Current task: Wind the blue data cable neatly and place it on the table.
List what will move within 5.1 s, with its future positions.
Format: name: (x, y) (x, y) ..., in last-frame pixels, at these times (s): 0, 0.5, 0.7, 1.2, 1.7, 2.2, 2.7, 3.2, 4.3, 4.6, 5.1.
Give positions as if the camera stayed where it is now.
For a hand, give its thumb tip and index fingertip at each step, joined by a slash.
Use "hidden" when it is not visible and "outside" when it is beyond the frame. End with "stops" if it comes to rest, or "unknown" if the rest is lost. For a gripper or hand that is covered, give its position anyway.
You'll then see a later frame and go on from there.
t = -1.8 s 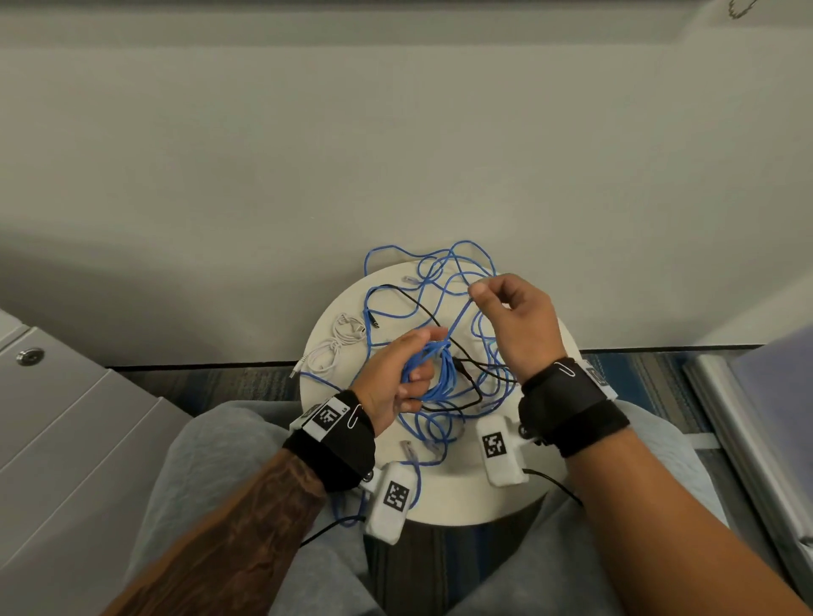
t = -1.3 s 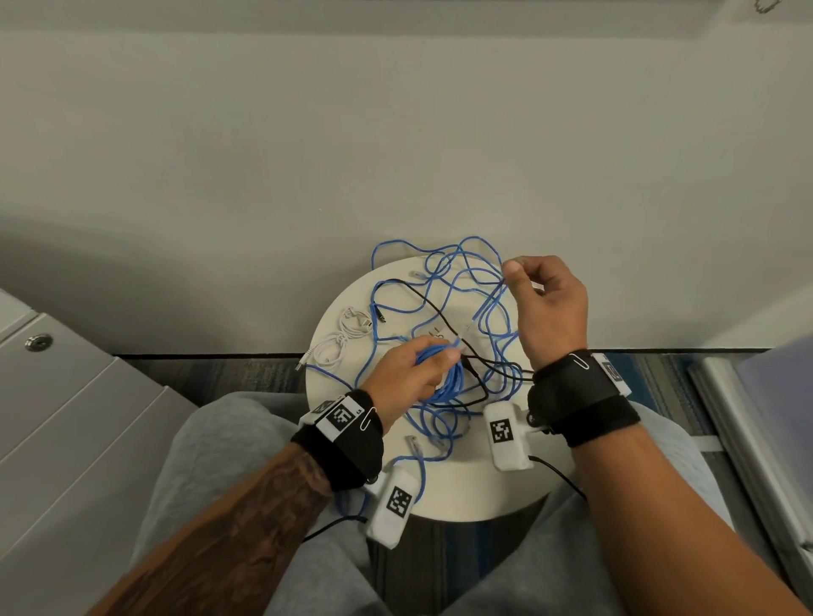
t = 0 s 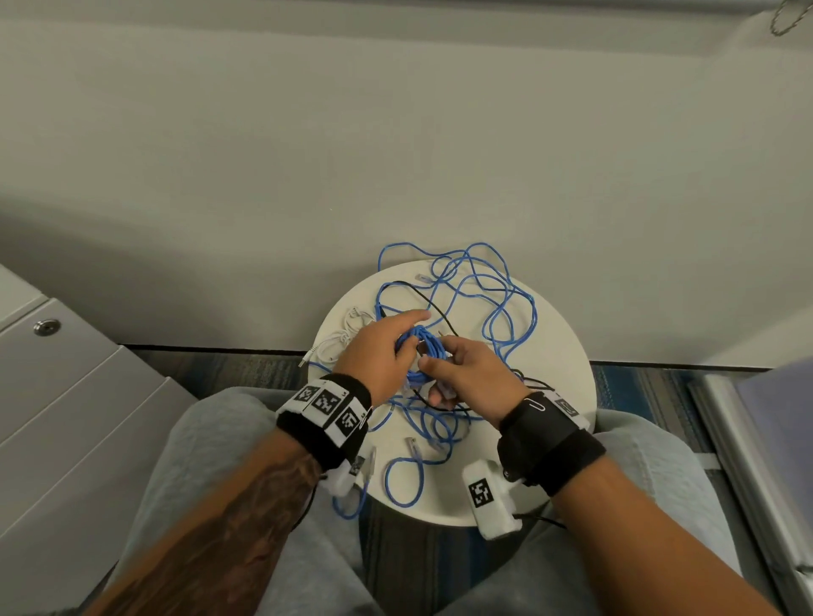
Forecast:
coiled blue data cable: (423, 352) (412, 348) (406, 343) (306, 316) (289, 301) (317, 329) (363, 382) stops
black cable with white charger: (445, 318) (445, 318) (445, 318) (445, 318) (445, 318) (445, 318) (445, 318) (445, 318) (445, 318) (445, 318) (480, 345)
loose tangled blue cable: (473, 305) (473, 305) (473, 305) (455, 327) (440, 327) (453, 314) (441, 318) (437, 314) (458, 300) (470, 294) (485, 298)
left hand: (413, 335)/(426, 312) (404, 329)/(413, 328) (397, 327)/(402, 324) (291, 296)/(296, 298) (270, 283)/(275, 285) (302, 309)/(310, 313) (358, 337)/(331, 319) (345, 329)/(344, 327) (367, 319)/(368, 320) (444, 334)/(453, 327) (448, 334)/(454, 316)
right hand: (421, 359)/(417, 354) (428, 356)/(411, 333) (421, 349)/(405, 326) (349, 436)/(360, 411) (402, 346)/(418, 362) (515, 270)/(512, 305) (490, 276)/(494, 310) (464, 284)/(478, 322) (539, 261)/(523, 286) (535, 262)/(524, 285) (544, 262)/(541, 292)

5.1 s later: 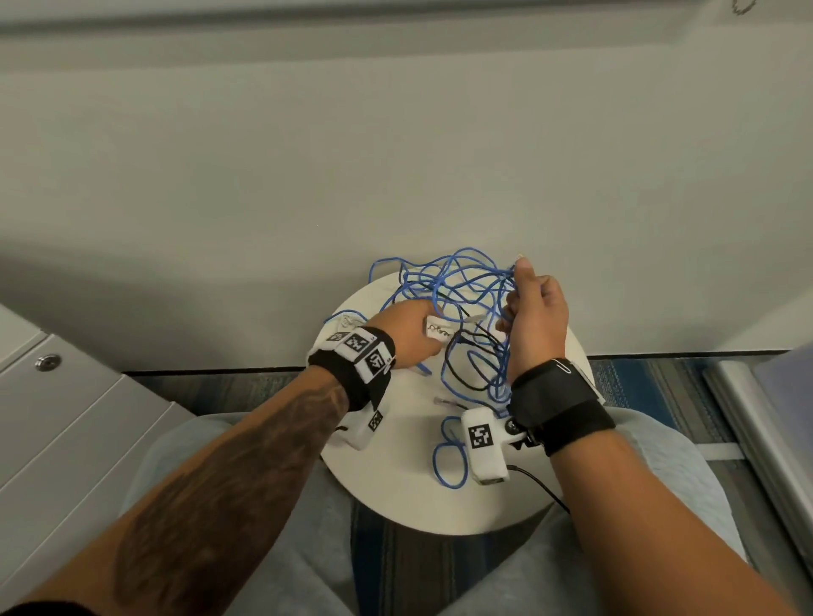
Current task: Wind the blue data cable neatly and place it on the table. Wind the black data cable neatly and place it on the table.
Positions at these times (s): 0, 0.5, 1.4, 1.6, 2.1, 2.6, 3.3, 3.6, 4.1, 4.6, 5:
black cable with white charger: (465, 349) (381, 329) (417, 286) (450, 264) (469, 352) (464, 360) (481, 345) (488, 322) (589, 288) (500, 364) (611, 200)
loose tangled blue cable: (465, 302) (454, 344) (441, 384) (454, 388) (464, 405) (466, 409) (484, 397) stops
left hand: (437, 340)/(443, 321) (359, 246)/(346, 238) (430, 333)/(431, 300) (447, 350)/(451, 345) (455, 315)/(462, 327) (458, 315)/(461, 330) (472, 324)/(474, 323) (472, 344)/(471, 344) (465, 335)/(473, 337) (465, 329)/(471, 343) (456, 329)/(466, 331)
right hand: (523, 262)/(523, 292) (515, 296)/(516, 309) (492, 151)/(474, 151) (538, 86)/(517, 81) (457, 296)/(479, 318) (454, 305)/(479, 332) (470, 291)/(484, 301) (474, 273)/(505, 301) (573, 173)/(577, 184) (457, 316)/(483, 354) (615, 143)/(577, 160)

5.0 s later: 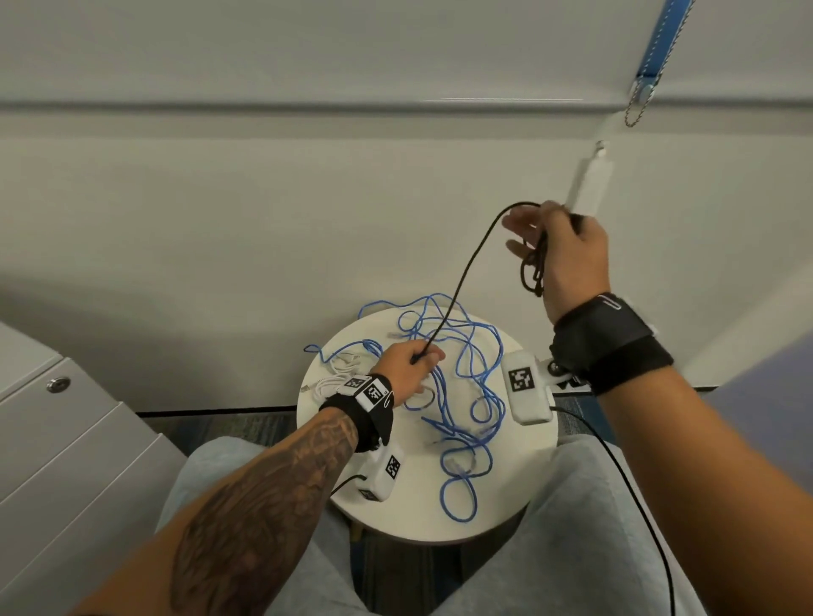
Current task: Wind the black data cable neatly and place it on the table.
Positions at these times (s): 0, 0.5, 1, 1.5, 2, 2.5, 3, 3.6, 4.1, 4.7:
black cable with white charger: (531, 241) (550, 232) (523, 284) (525, 267) (463, 312) (464, 330) (479, 336) (521, 332) (477, 375) (471, 355)
loose tangled blue cable: (460, 384) (460, 384) (460, 384) (460, 384) (433, 392) (417, 380) (416, 370) (460, 375) (456, 390) (446, 381)
left hand: (435, 353)/(444, 355) (434, 372)/(437, 355) (430, 377)/(412, 339) (454, 378)/(454, 373) (396, 306)/(405, 311) (319, 350)/(315, 356) (323, 304)/(329, 289) (434, 388)/(455, 388) (423, 382)/(429, 369) (421, 402)/(425, 402)
right hand: (545, 208)/(521, 220) (579, 196)/(566, 199) (526, 236)/(517, 258) (546, 207)/(545, 238) (455, 305)/(453, 303) (460, 326)/(461, 334) (474, 329)/(476, 341) (514, 317)/(510, 326) (469, 383)/(475, 383) (456, 361)/(466, 362)

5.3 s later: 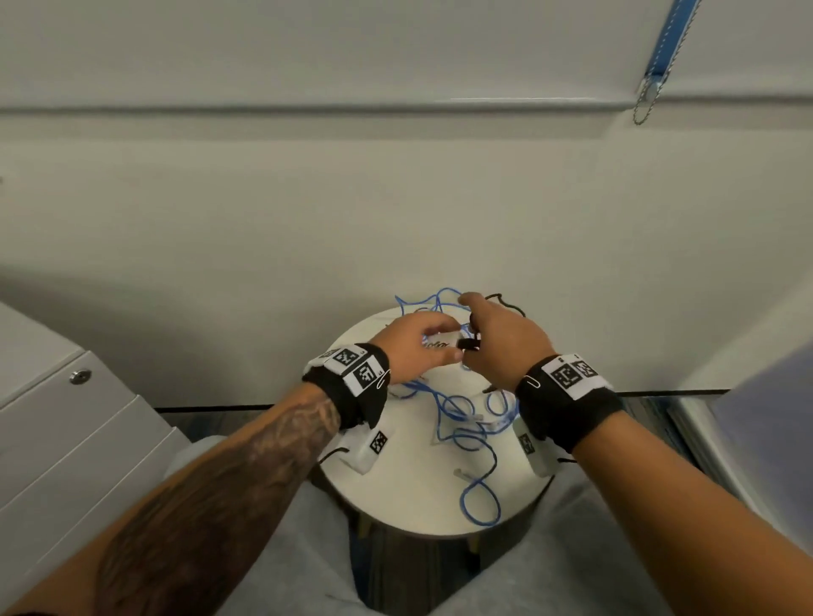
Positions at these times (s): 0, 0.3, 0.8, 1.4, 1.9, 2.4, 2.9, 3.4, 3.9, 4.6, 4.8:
black cable with white charger: (470, 338) (491, 333) (489, 310) (484, 267) (460, 224) (401, 241) (400, 278) (425, 260) (383, 248) (432, 275) (414, 246)
left hand: (460, 352)/(458, 324) (442, 328)/(433, 312) (452, 334)/(465, 319) (421, 254)/(426, 269) (427, 258)/(430, 295) (393, 199)/(407, 188) (400, 244)/(414, 240) (425, 228)/(445, 221) (360, 218)/(370, 207) (437, 249)/(461, 252) (405, 215)/(420, 201)
right hand: (465, 346)/(460, 300) (492, 336)/(488, 328) (488, 321)/(488, 292) (512, 234)/(511, 193) (473, 198)/(488, 215) (419, 309)/(413, 326) (425, 289)/(428, 309) (458, 243)/(446, 258) (411, 304)/(408, 338) (466, 218)/(457, 237) (437, 279)/(420, 293)

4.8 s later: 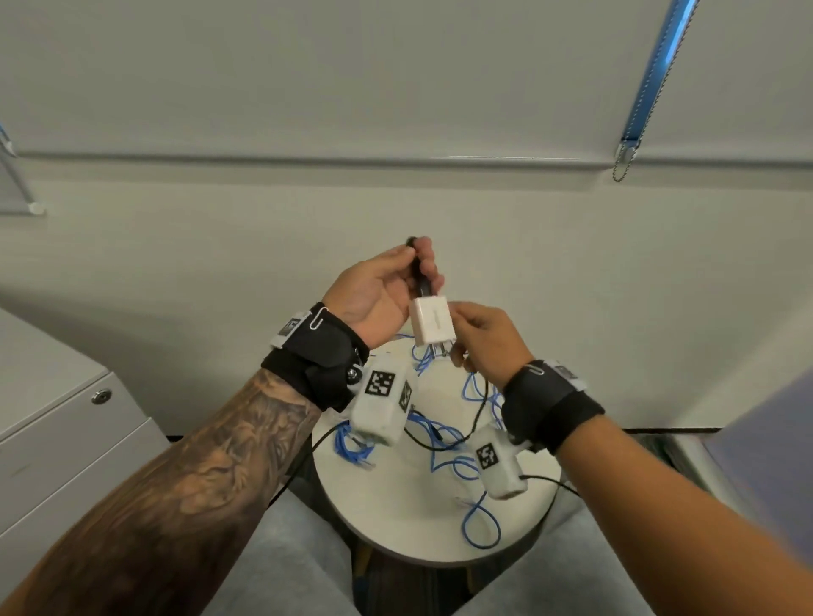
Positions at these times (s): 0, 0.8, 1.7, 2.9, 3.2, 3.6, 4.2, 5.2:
black cable with white charger: (423, 282) (435, 321) (425, 337) (421, 356) (416, 365) (415, 388) (413, 394) (417, 397)
left hand: (417, 255)/(430, 244) (435, 305)/(457, 312) (425, 319)/(444, 329) (429, 342)/(440, 356) (416, 339)/(426, 346) (413, 368)/(423, 376) (403, 373)/(411, 380) (414, 384)/(423, 386)
right hand: (442, 311)/(427, 323) (459, 269)/(457, 280) (450, 295)/(447, 306) (457, 320)/(447, 326) (425, 364)/(426, 376) (419, 392)/(431, 401) (430, 387)/(425, 389) (408, 398)/(416, 379)

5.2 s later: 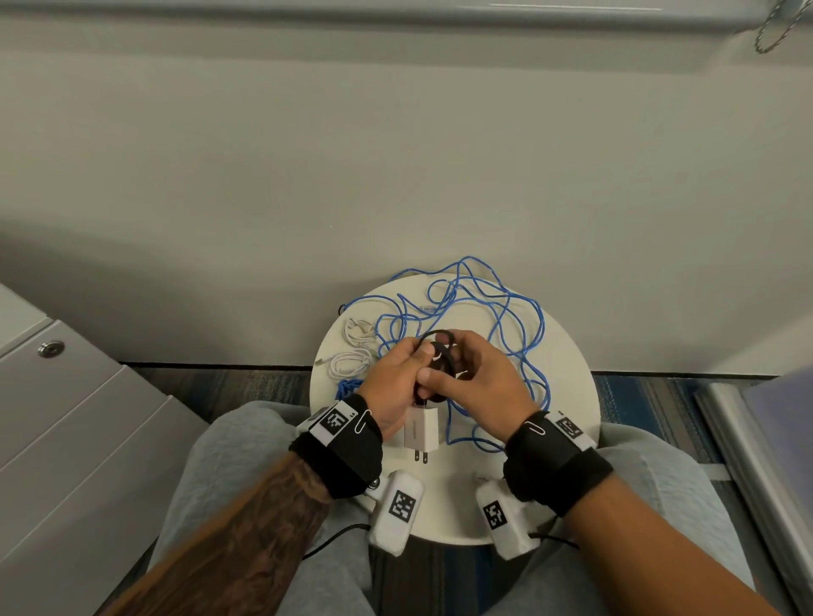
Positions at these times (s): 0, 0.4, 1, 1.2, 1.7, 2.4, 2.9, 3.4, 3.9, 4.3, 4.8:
black cable with white charger: (434, 363) (444, 381) (427, 369) (423, 369) (440, 390) (435, 369) (431, 369) (435, 372) (399, 341) (382, 324) (334, 314)
left hand: (430, 346)/(442, 347) (449, 364)/(453, 355) (422, 346)/(432, 351) (417, 345)/(428, 347) (441, 373)/(449, 363) (430, 356)/(434, 363) (426, 347)/(436, 341) (427, 353)/(438, 342) (385, 317)/(399, 315) (363, 315)/(369, 302) (320, 300)/(326, 299)
right hand: (423, 367)/(434, 342) (441, 349)/(462, 361) (443, 364)/(436, 342) (446, 373)/(436, 343) (439, 357)/(435, 355) (481, 322)/(487, 324) (443, 349)/(437, 358) (429, 366)/(434, 375) (423, 316)/(412, 328) (393, 285)/(386, 303) (383, 366)/(400, 350)

